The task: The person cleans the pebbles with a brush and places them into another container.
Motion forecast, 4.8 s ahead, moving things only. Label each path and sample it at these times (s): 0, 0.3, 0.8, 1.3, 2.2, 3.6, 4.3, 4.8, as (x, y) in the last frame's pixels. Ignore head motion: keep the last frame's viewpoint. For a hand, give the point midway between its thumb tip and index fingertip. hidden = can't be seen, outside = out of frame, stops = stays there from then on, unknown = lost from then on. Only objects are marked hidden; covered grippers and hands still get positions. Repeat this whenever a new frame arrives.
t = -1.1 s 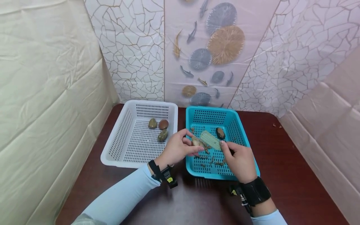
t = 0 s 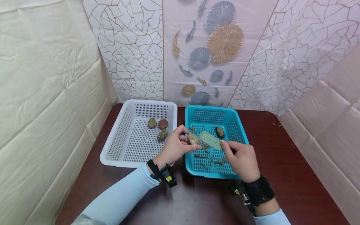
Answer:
light green scrub brush: (212, 141) (214, 138) (207, 139) (222, 135) (228, 135) (244, 132) (247, 133) (243, 132)
pale tan pebble: (193, 139) (194, 139) (195, 142) (166, 120) (157, 131) stops
left hand: (199, 141) (200, 140) (202, 141) (171, 121) (160, 131) (228, 133) (234, 139) (228, 139)
right hand: (226, 149) (228, 148) (225, 146) (237, 146) (241, 145) (255, 144) (258, 147) (255, 146)

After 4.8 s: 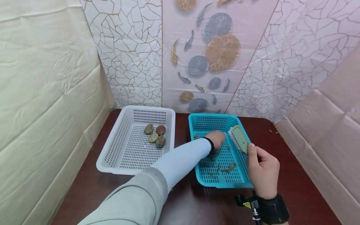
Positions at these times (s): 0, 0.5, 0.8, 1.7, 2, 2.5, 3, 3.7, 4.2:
light green scrub brush: (240, 139) (240, 140) (229, 141) (222, 144) stops
dark oblong pebble: hidden (219, 136) (212, 145) (208, 148) (209, 148) (208, 148) (208, 147) (207, 149) (205, 149)
left hand: (225, 145) (226, 136) (219, 145) (214, 147) (215, 147) (214, 147) (215, 146) (213, 146) (212, 148)
right hand: (252, 152) (249, 149) (238, 148) (233, 152) (232, 153) stops

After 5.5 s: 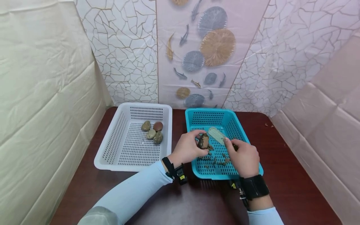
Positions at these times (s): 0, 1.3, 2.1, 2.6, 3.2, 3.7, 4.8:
light green scrub brush: (218, 136) (222, 137) (220, 138) (216, 140) (216, 141) (211, 145) (219, 139)

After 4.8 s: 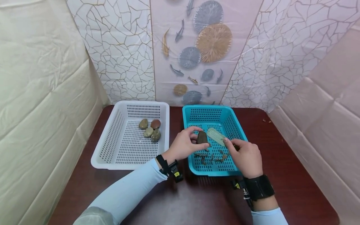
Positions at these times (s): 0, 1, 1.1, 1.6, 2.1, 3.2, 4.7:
light green scrub brush: (217, 136) (216, 133) (218, 132) (212, 133) (206, 138) (211, 137) (205, 136)
dark oblong pebble: (202, 138) (199, 137) (198, 137) (197, 136) (194, 138) (196, 137) (186, 134)
left hand: (209, 138) (207, 136) (206, 136) (206, 138) (205, 137) (203, 137) (194, 133)
right hand: (229, 143) (227, 138) (227, 137) (223, 140) (221, 143) (222, 143) (217, 143)

